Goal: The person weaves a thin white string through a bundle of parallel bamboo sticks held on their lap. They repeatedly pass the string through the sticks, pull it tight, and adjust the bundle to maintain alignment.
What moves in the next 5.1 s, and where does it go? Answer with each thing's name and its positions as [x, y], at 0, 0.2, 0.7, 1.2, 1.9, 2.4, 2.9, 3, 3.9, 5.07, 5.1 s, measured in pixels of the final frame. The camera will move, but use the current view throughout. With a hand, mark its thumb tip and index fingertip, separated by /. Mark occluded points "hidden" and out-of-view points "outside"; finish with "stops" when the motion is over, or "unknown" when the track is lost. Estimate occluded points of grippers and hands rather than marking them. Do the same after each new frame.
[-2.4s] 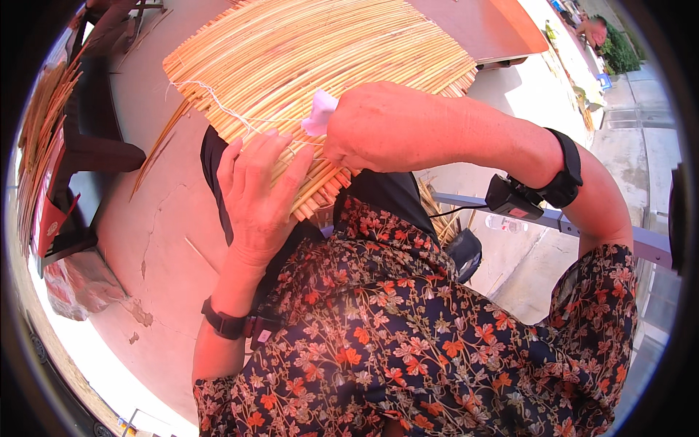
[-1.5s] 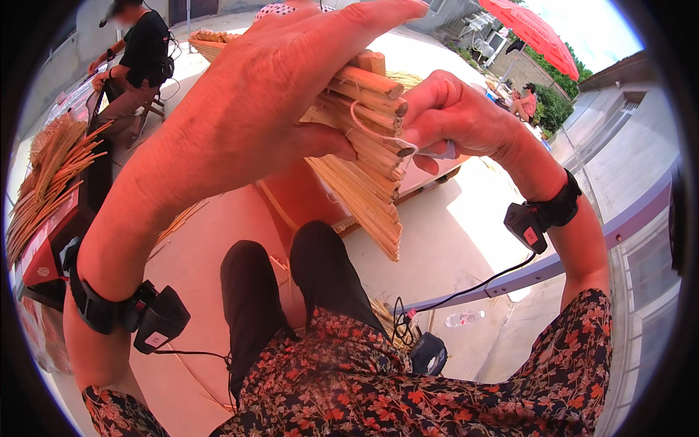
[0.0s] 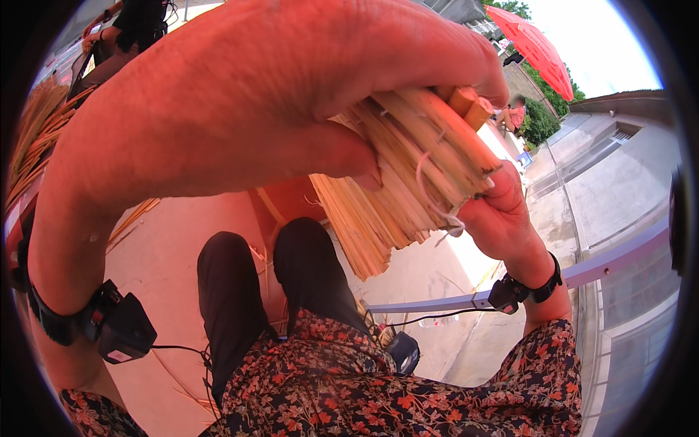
bamboo stick mat: [388, 169] [384, 177] [386, 176] [393, 170] [250, 233] [274, 276] [264, 273] [264, 271] [262, 275] [381, 169] [381, 170]
thin white string: hidden hidden hidden hidden [257, 264] [233, 296] [226, 293] [224, 292] [222, 293] hidden hidden
left hand: [384, 151]/[498, 82] [379, 154]/[488, 82] [376, 155]/[473, 86] [376, 161]/[468, 90] [268, 353]/[294, 335] [286, 381]/[299, 362] [260, 381]/[259, 366] [269, 385]/[268, 368] [265, 382]/[265, 364] [385, 184]/[416, 131] [389, 187]/[420, 134]
right hand: [429, 202]/[419, 198] [434, 204]/[422, 204] [431, 199]/[428, 203] [442, 196]/[433, 200] [338, 353]/[350, 342] [353, 362]/[356, 352] [343, 369]/[321, 366] [349, 369]/[321, 368] [351, 367]/[317, 369] [446, 174]/[433, 165] [446, 175]/[434, 166]

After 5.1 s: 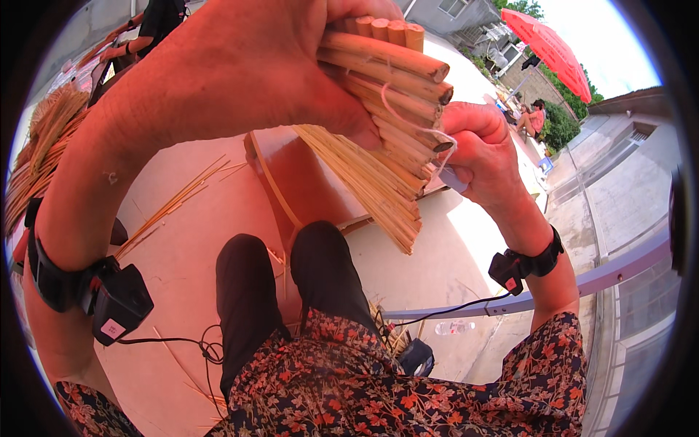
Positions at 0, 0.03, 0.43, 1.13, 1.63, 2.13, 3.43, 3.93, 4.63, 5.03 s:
bamboo stick mat: [366, 137] [365, 137] [364, 147] [377, 146] [384, 151] [386, 152] [370, 190] [375, 196] [388, 197] [384, 198]
thin white string: hidden hidden hidden hidden hidden hidden [331, 251] [342, 260] [350, 257] [353, 251]
left hand: [363, 143]/[390, 92] [366, 145]/[393, 93] [365, 140]/[385, 99] [388, 140]/[411, 93] [370, 143]/[398, 88] [365, 138]/[389, 84] [335, 283]/[336, 252] [353, 288]/[364, 257] [368, 272]/[375, 236] [374, 282]/[373, 247]
right hand: [439, 146]/[422, 135] [439, 148]/[423, 136] [425, 150]/[415, 147] [424, 155]/[418, 157] [431, 152]/[419, 153] [418, 174]/[420, 155] [379, 298]/[370, 283] [379, 300]/[362, 268] [382, 298]/[369, 257] [385, 302]/[373, 262]

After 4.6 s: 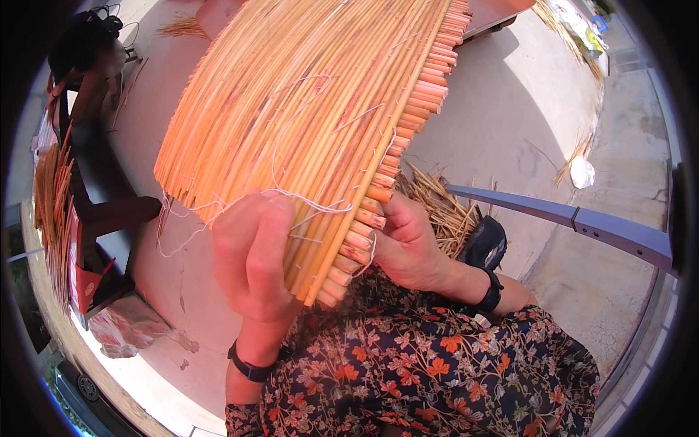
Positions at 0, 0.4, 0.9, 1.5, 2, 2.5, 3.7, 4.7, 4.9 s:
bamboo stick mat: [311, 115] [313, 115] [299, 110] [301, 117] [304, 123] [296, 128] [297, 131] [298, 132] [305, 130]
thin white string: [300, 199] [301, 192] [328, 165] [312, 195] [330, 194] [340, 210] [383, 215] [387, 238] [392, 236]
metal sewing needle: hidden hidden hidden [432, 157] hidden hidden hidden [410, 172] hidden
left hand: [312, 225]/[286, 197] [327, 231]/[298, 203] [314, 228]/[279, 198] [323, 222]/[272, 202] [322, 224]/[280, 199] [315, 224]/[304, 201] [329, 255]/[332, 238] [335, 244]/[344, 220] [329, 231]/[338, 214]
right hand: [348, 242]/[331, 187] [355, 246]/[333, 197] [394, 215]/[394, 212] [437, 157]/[433, 166] [408, 178]/[402, 182] [425, 162]/[427, 169] [424, 174]/[429, 177] [414, 180]/[415, 191] [428, 193]/[430, 201]

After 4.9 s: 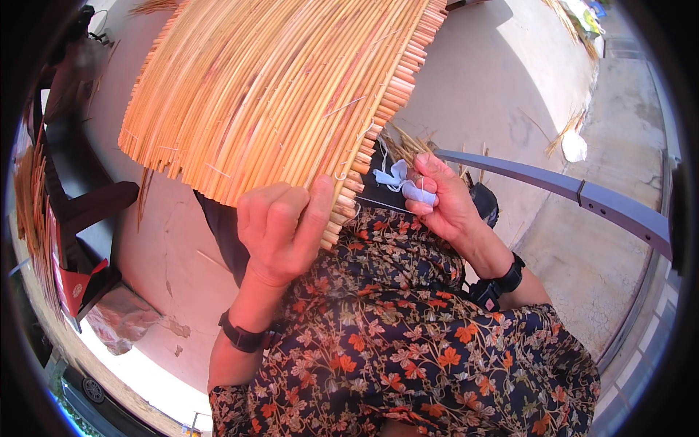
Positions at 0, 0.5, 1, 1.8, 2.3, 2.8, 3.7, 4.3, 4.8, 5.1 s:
bamboo stick mat: [282, 87] [282, 85] [289, 25] outside hidden hidden hidden [346, 4] [327, 81] [325, 90]
thin white string: [382, 204] [386, 202] [359, 167] [230, 279] [224, 307] [246, 343] [222, 319] [393, 300] hidden hidden
left hand: [313, 200]/[322, 180] [314, 181]/[318, 172] [289, 167]/[279, 136] unknown
right hand: [421, 156]/[424, 165] [426, 160]/[429, 168] [434, 123]/[429, 132] [73, 144]/[64, 135] unknown

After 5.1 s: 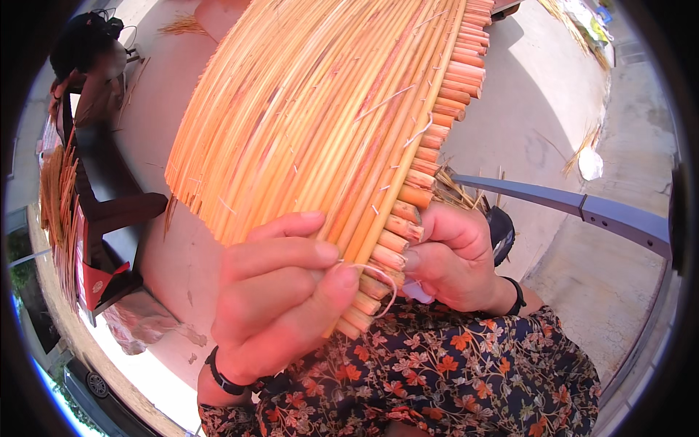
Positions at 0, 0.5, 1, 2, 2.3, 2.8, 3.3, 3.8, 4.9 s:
bamboo stick mat: [328, 126] [329, 127] [331, 132] [336, 101] [337, 87] [304, 118] [289, 120] [292, 113] [314, 116]
thin white string: hidden hidden hidden hidden hidden hidden [318, 223] [285, 190] [328, 132]
left hand: [351, 284]/[361, 279] [355, 284]/[365, 275] [353, 286]/[367, 276] [340, 265]/[343, 269] [336, 260]/[340, 268] [319, 240]/[329, 234] [315, 230]/[307, 213] [239, 155]/[238, 161] [332, 192]/[320, 179]
right hand: [397, 255]/[401, 264] [389, 244]/[402, 256] [388, 246]/[382, 245] [365, 239]/[346, 227] [392, 220]/[351, 176] [388, 204]/[396, 169] [337, 183]/[309, 166] [324, 189]/[306, 171] unknown

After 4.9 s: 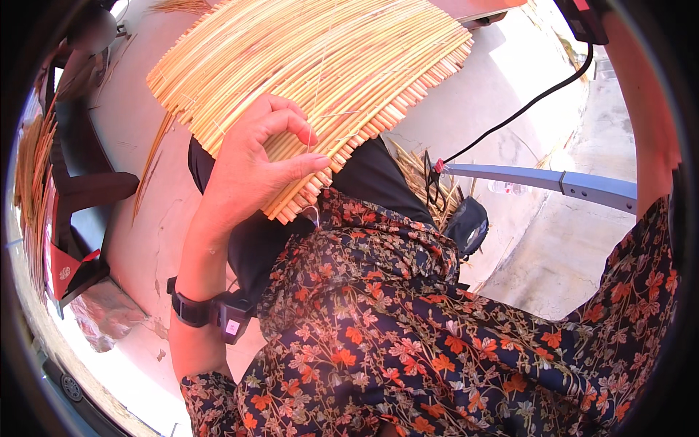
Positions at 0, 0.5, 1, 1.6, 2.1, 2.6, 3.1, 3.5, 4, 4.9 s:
bamboo stick mat: [306, 71] [303, 73] [303, 73] [303, 73] [303, 73] [292, 85] [289, 90] [291, 94] [294, 96] [299, 79]
thin white string: [317, 93] [213, 137] [248, 97] [217, 99] [214, 127] [228, 95] [235, 112] [236, 116] [239, 118] [236, 108]
metal sewing needle: hidden [269, 103] [261, 101] [251, 117] [267, 100] [288, 112] [302, 180] hidden hidden hidden
left hand: [315, 158]/[303, 143] [131, 73]/[141, 74] [242, 169]/[243, 139] [271, 186]/[273, 177] [196, 166]/[199, 171] [266, 188]/[288, 195] [275, 187]/[301, 197] [280, 190]/[303, 200] [283, 190]/[305, 201] [271, 202]/[246, 176]

